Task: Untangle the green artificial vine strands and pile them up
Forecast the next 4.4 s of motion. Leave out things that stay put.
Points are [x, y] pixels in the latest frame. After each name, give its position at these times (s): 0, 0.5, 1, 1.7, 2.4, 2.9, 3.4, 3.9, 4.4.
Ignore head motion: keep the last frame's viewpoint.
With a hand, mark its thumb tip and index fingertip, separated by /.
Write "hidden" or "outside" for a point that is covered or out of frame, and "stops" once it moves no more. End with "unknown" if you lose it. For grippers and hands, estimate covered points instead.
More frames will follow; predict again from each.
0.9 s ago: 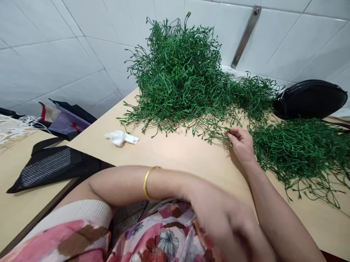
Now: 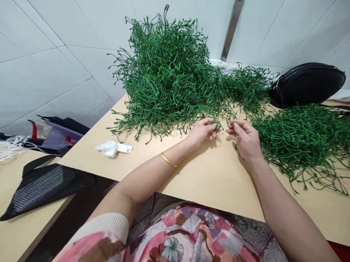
small tangle of green vine strands: [218, 127] [221, 128] [223, 134] [216, 141] [219, 142] [218, 142] [216, 145] [219, 144] [218, 141]
left hand: [220, 127]/[217, 123] [217, 127]/[217, 120] [220, 133]/[224, 131] [222, 133]/[224, 131] [221, 133]/[215, 134] [222, 133]/[216, 135] [223, 136]/[216, 135] [225, 132]/[218, 131] [222, 128]/[212, 129]
right hand: [234, 124]/[231, 123] [228, 128]/[229, 130] [227, 134]/[223, 135] [231, 131]/[227, 135] [235, 127]/[236, 131] [224, 131]/[224, 139] [224, 130]/[227, 141] [229, 126]/[229, 136] [225, 121]/[226, 131]

